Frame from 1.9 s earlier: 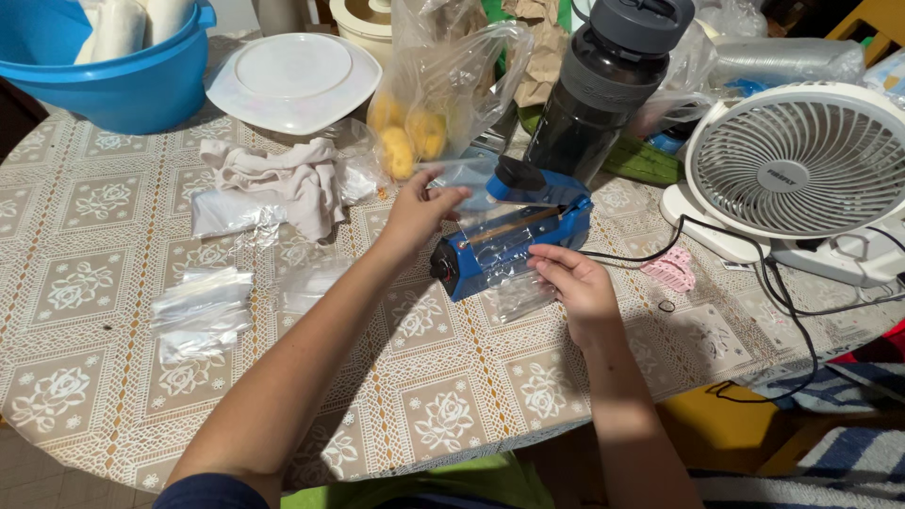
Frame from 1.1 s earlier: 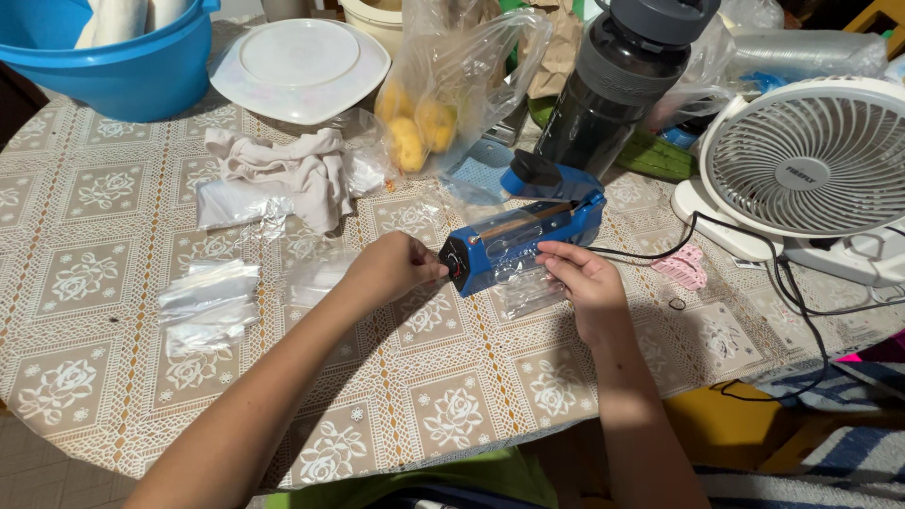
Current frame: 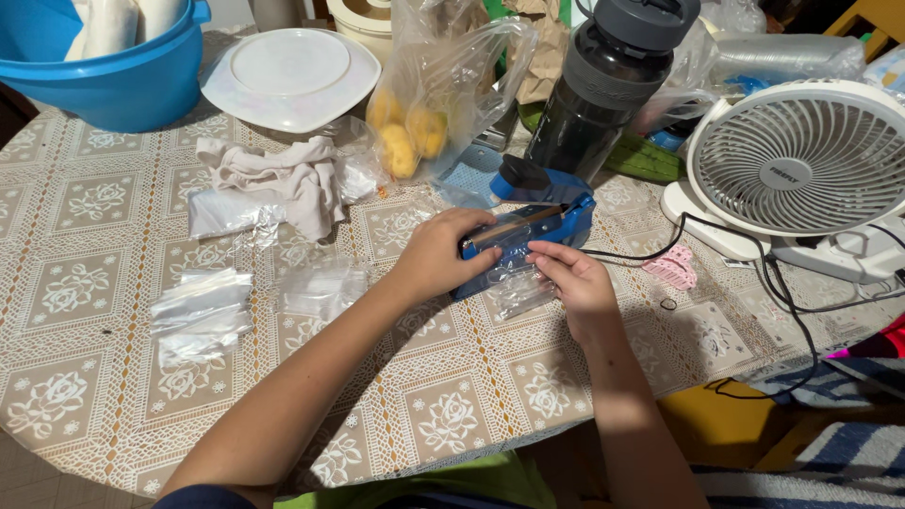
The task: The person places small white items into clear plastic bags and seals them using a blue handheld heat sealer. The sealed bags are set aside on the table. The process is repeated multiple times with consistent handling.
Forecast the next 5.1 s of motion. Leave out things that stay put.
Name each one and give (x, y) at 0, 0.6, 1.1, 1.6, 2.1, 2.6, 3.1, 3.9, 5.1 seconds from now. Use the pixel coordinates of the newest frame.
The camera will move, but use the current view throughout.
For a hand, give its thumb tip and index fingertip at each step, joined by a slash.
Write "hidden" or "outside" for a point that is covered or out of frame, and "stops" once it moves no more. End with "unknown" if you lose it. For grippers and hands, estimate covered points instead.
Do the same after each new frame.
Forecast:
long clear plastic bag: (506, 252) (504, 250) (508, 250) (509, 268) (508, 269) (507, 270) (508, 267) (506, 250) (504, 249)
right hand: (540, 261)/(532, 246) (537, 263)/(530, 248) (532, 189)/(521, 151) (501, 226)/(487, 202) (495, 231)/(481, 208) (496, 229)/(480, 210) (495, 231)/(481, 210) (551, 249)/(557, 253) (544, 262)/(535, 241)

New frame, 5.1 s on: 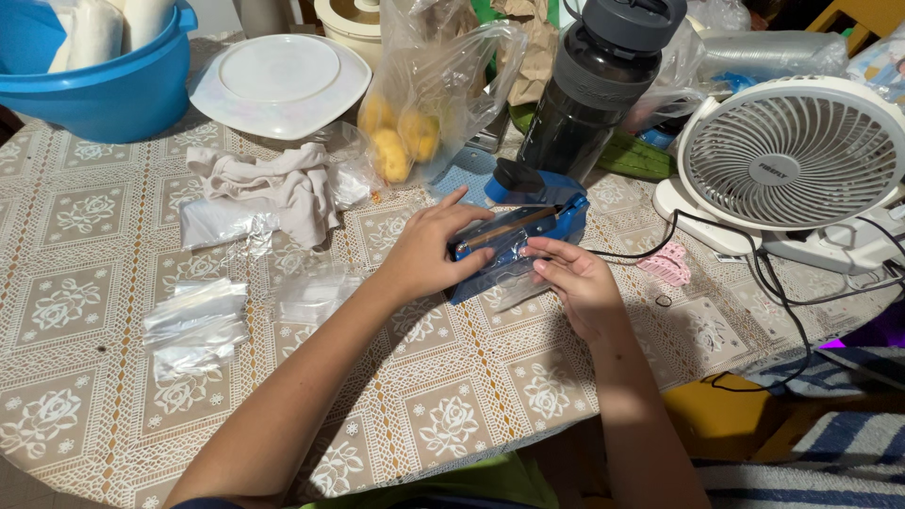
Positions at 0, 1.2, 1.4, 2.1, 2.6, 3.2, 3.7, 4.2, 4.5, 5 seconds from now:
long clear plastic bag: (501, 253) (500, 252) (500, 252) (503, 259) (504, 267) (507, 272) (503, 256) (502, 254) (501, 253) (494, 256)
left hand: (488, 258)/(488, 218) (486, 262)/(484, 228) (487, 263)/(484, 227) (488, 267)/(485, 231) (491, 266)/(486, 226) (491, 266)/(486, 227) (490, 266)/(482, 234) (489, 265)/(485, 230) (488, 266)/(484, 228) (482, 237)/(488, 225)
right hand: (541, 264)/(531, 244) (534, 271)/(526, 251) (534, 272)/(526, 252) (559, 208)/(566, 160) (497, 230)/(479, 213) (488, 235)/(471, 218) (508, 210)/(491, 193) (526, 189)/(516, 169) (543, 195)/(548, 158) (512, 269)/(526, 260)

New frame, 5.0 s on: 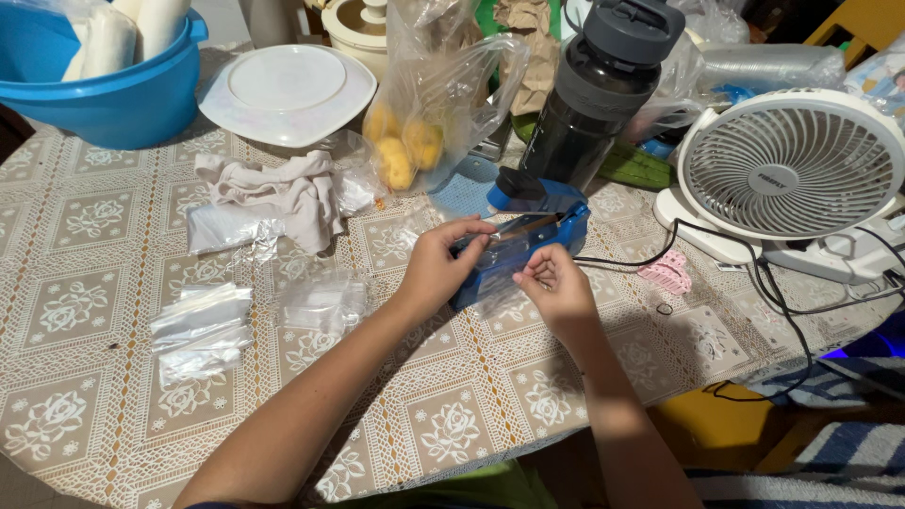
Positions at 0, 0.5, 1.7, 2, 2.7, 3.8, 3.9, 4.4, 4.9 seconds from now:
long clear plastic bag: (495, 262) (483, 268) (357, 312) (335, 293) (329, 304) (308, 301) (303, 305) (307, 262) (280, 304)
left hand: (483, 243)/(489, 231) (464, 231)/(472, 219) (302, 267)/(323, 276) (272, 247)/(280, 243) (284, 234)/(286, 231) (293, 309)/(307, 302) (290, 318)/(309, 312) (266, 329)/(287, 327) (188, 324)/(147, 309)
right hand: (513, 275)/(526, 265) (505, 275)/(505, 257) (404, 297)/(398, 298) (407, 306)/(403, 308) (391, 312)/(374, 289) (368, 230)/(349, 235) (356, 222)/(323, 230) (325, 156)/(317, 114) (333, 221)/(354, 151)

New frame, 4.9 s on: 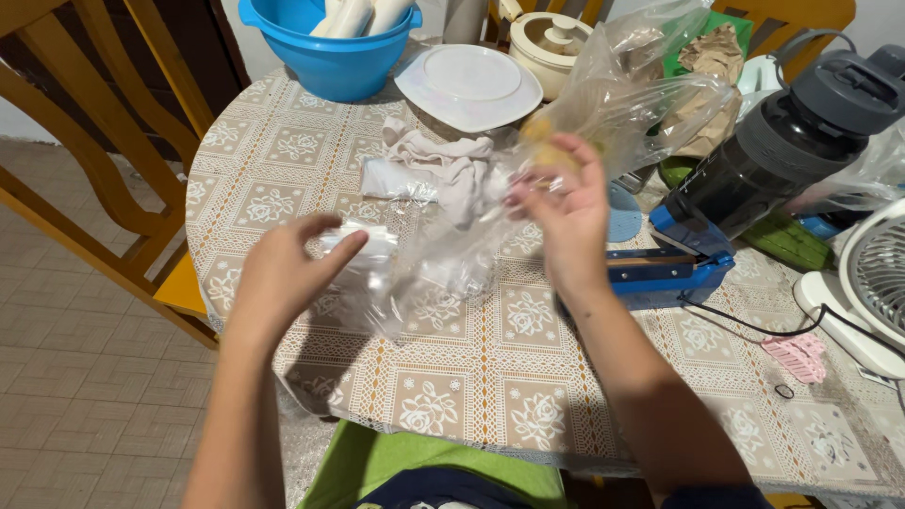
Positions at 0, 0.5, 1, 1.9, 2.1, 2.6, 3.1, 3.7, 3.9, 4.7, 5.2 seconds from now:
long clear plastic bag: (445, 247) (424, 257) (421, 265) (420, 258) (415, 256) (423, 258) (425, 258) (427, 256) (430, 261) (418, 252) (435, 246)
crumpled white cloth: (443, 161) (443, 161) (443, 161) (434, 156) (451, 154) (444, 192) (452, 190) (444, 190) (443, 190) (478, 156) (479, 138)
left hand: (370, 240)/(339, 220) (418, 201)/(416, 198) (401, 232)/(409, 194) (448, 232)/(447, 231) (444, 227)/(447, 230) (450, 222)/(454, 220) (449, 220)/(452, 220) (451, 224)/(446, 215) (456, 235)/(456, 232) (439, 218)/(438, 212) (454, 220)/(448, 201)
right hand: (515, 191)/(553, 137) (493, 210)/(487, 206) (483, 241)/(485, 234) (464, 200)/(467, 188) (505, 132)/(499, 136) (451, 192)/(460, 175) (477, 167)/(475, 156) (463, 196)/(465, 181) (462, 191)/(463, 183) (514, 111)/(511, 97) (462, 187)/(454, 179)

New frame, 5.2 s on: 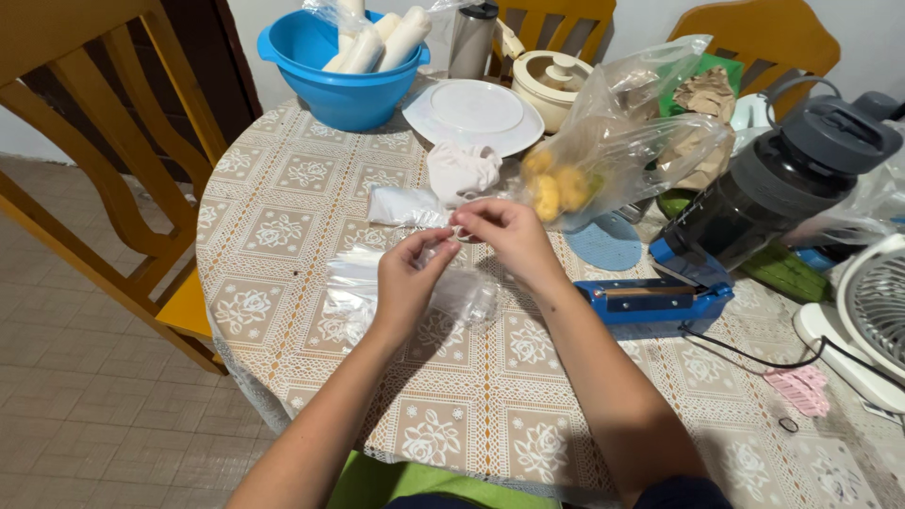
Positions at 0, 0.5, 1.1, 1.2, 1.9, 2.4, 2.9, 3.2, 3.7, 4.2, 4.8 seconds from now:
long clear plastic bag: (438, 274) (468, 259) (505, 247) (499, 247) (493, 252) (483, 269) (471, 263) (483, 244) (475, 229) (476, 241) (457, 250)
left hand: (457, 249)/(451, 231) (484, 256)/(474, 234) (527, 209)/(538, 211) (522, 210)/(533, 211) (504, 200)/(507, 196) (506, 205)/(507, 198) (520, 163)/(523, 139) (506, 228)/(507, 191) (470, 224)/(466, 230) (457, 250)/(460, 246) (442, 229)/(447, 232)
right hand: (465, 218)/(458, 210) (542, 193)/(556, 151) (565, 197)/(576, 165) (553, 205)/(567, 171) (523, 211)/(536, 180) (537, 204)/(535, 196) (518, 214)/(512, 201) (532, 206)/(526, 196) (503, 232)/(492, 216) (510, 222)/(515, 214) (508, 216)/(498, 216)

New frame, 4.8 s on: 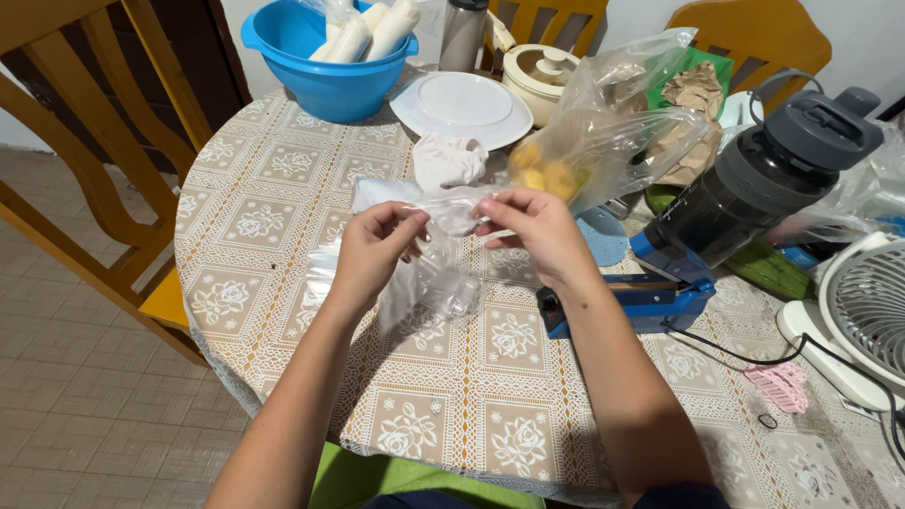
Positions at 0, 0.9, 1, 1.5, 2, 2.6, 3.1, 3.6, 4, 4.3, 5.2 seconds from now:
long clear plastic bag: (438, 240) (451, 265) (451, 265) (449, 258) (448, 263) (463, 256) (538, 267) (605, 287) (609, 280) (622, 298) (621, 301)
left hand: (423, 218)/(429, 222) (450, 231)/(449, 217) (449, 229)/(447, 215) (448, 227)/(446, 212) (454, 240)/(453, 211) (451, 219)/(437, 170) (523, 221)/(488, 166) (572, 225)/(544, 183) (594, 213)/(571, 158) (602, 201)/(560, 131) (611, 311)/(606, 271)
right hand: (490, 206)/(480, 206) (481, 217)/(474, 216) (476, 225)/(472, 225) (471, 236)/(477, 223) (471, 232)/(478, 217) (489, 235)/(480, 235) (586, 277)/(579, 286) (661, 345)/(660, 328) (661, 330)/(655, 308) (654, 324)/(655, 300) (646, 321)/(647, 302)

